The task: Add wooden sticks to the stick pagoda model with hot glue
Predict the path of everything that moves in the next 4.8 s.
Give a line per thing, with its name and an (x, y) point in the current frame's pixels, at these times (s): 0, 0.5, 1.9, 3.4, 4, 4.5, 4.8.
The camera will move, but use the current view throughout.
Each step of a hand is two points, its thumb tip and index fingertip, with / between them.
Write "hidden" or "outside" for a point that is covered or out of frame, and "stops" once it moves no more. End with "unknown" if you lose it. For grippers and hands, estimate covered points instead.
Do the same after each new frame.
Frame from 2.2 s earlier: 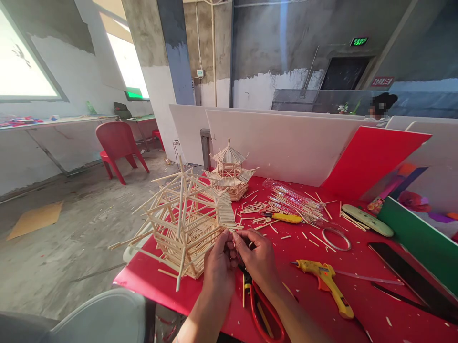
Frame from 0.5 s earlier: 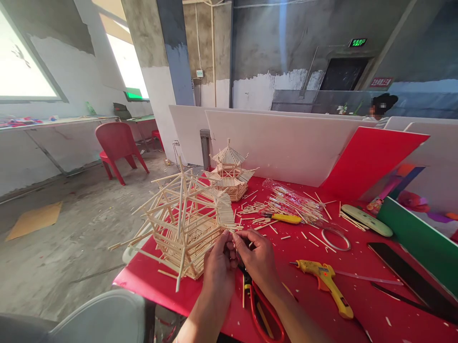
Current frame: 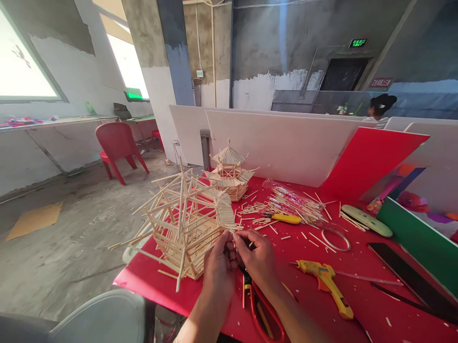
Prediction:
short wooden stick: (232, 232) (232, 231) (231, 232) (232, 232) (232, 232) (232, 233) (247, 219)
right hand: (235, 235)/(232, 238) (235, 235)/(232, 238) (235, 236)/(233, 238) (236, 236)/(232, 239) (236, 236)/(232, 238) (236, 238)/(233, 241) (250, 221)/(248, 224)

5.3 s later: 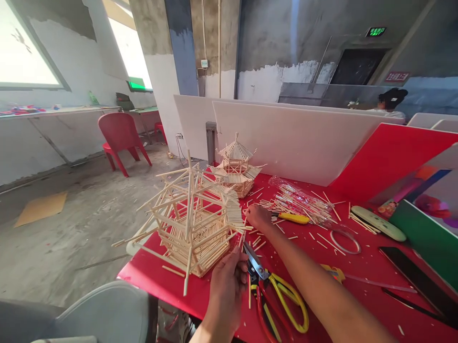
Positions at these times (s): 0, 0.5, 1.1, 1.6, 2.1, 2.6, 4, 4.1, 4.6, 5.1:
short wooden stick: hidden hidden hidden hidden hidden hidden hidden (248, 208) (255, 234) (248, 248)
left hand: (238, 245)/(245, 258) (238, 247)/(243, 259) (242, 246)/(243, 255) (243, 242)/(244, 254) (240, 245)/(243, 255) (238, 247)/(240, 256) (245, 250)/(244, 254) (246, 251)/(246, 255) (256, 247)/(251, 243) (249, 248)/(245, 251)
right hand: (245, 215)/(249, 210) (245, 216)/(247, 210) (245, 214)/(247, 208) (245, 212)/(247, 207) (240, 226)/(240, 219) unknown

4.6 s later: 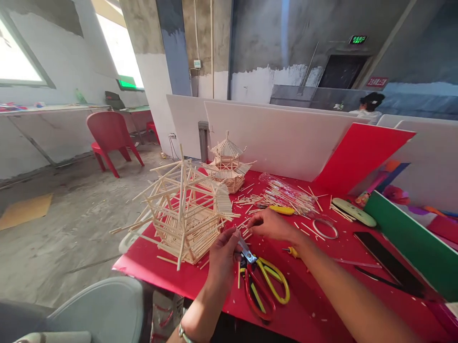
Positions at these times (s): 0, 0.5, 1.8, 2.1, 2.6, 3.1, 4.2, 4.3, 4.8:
yellow hot glue gun: (293, 252) (293, 252) (293, 252) (293, 252) (293, 252) (293, 252) (308, 257) (309, 257) (298, 243)
short wooden stick: (243, 224) (235, 232) (227, 222) (227, 221) (228, 222) (223, 220) stops
left hand: (243, 232)/(239, 231) (235, 232)/(232, 236) (228, 219)/(223, 222) (229, 219)/(223, 221) (229, 219)/(223, 220) stops
right hand: (247, 230)/(246, 230) (238, 237)/(233, 237) (230, 223)/(228, 226) (230, 223)/(228, 226) (234, 225)/(233, 228) (279, 240)/(279, 241) unknown

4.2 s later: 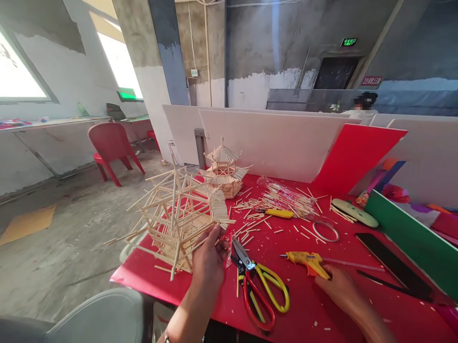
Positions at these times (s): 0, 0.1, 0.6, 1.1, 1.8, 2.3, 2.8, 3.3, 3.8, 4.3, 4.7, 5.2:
yellow hot glue gun: (310, 262) (310, 262) (297, 248) (287, 239) (297, 249) (294, 250) stops
short wooden stick: (218, 228) (216, 227) (218, 227) (217, 226) (217, 228) (217, 229) (211, 236) stops

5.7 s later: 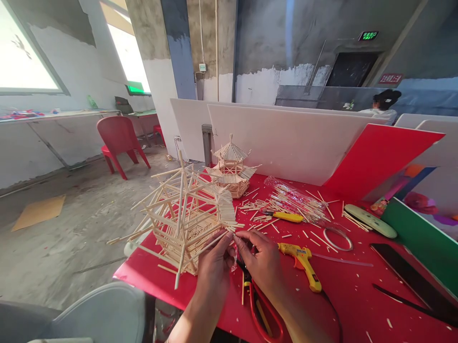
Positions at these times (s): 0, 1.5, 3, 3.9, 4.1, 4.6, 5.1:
short wooden stick: hidden hidden (256, 232) (259, 236) (260, 237) (231, 231) (230, 231)
left hand: (235, 233)/(227, 233) (233, 232)/(225, 232) (247, 241)/(240, 243) (250, 247)/(243, 247) (251, 241)/(246, 240) (231, 232)/(230, 243) (232, 229)/(227, 231)
right hand: (238, 238)/(234, 236) (261, 247)/(259, 244) (260, 230)/(261, 225) unknown

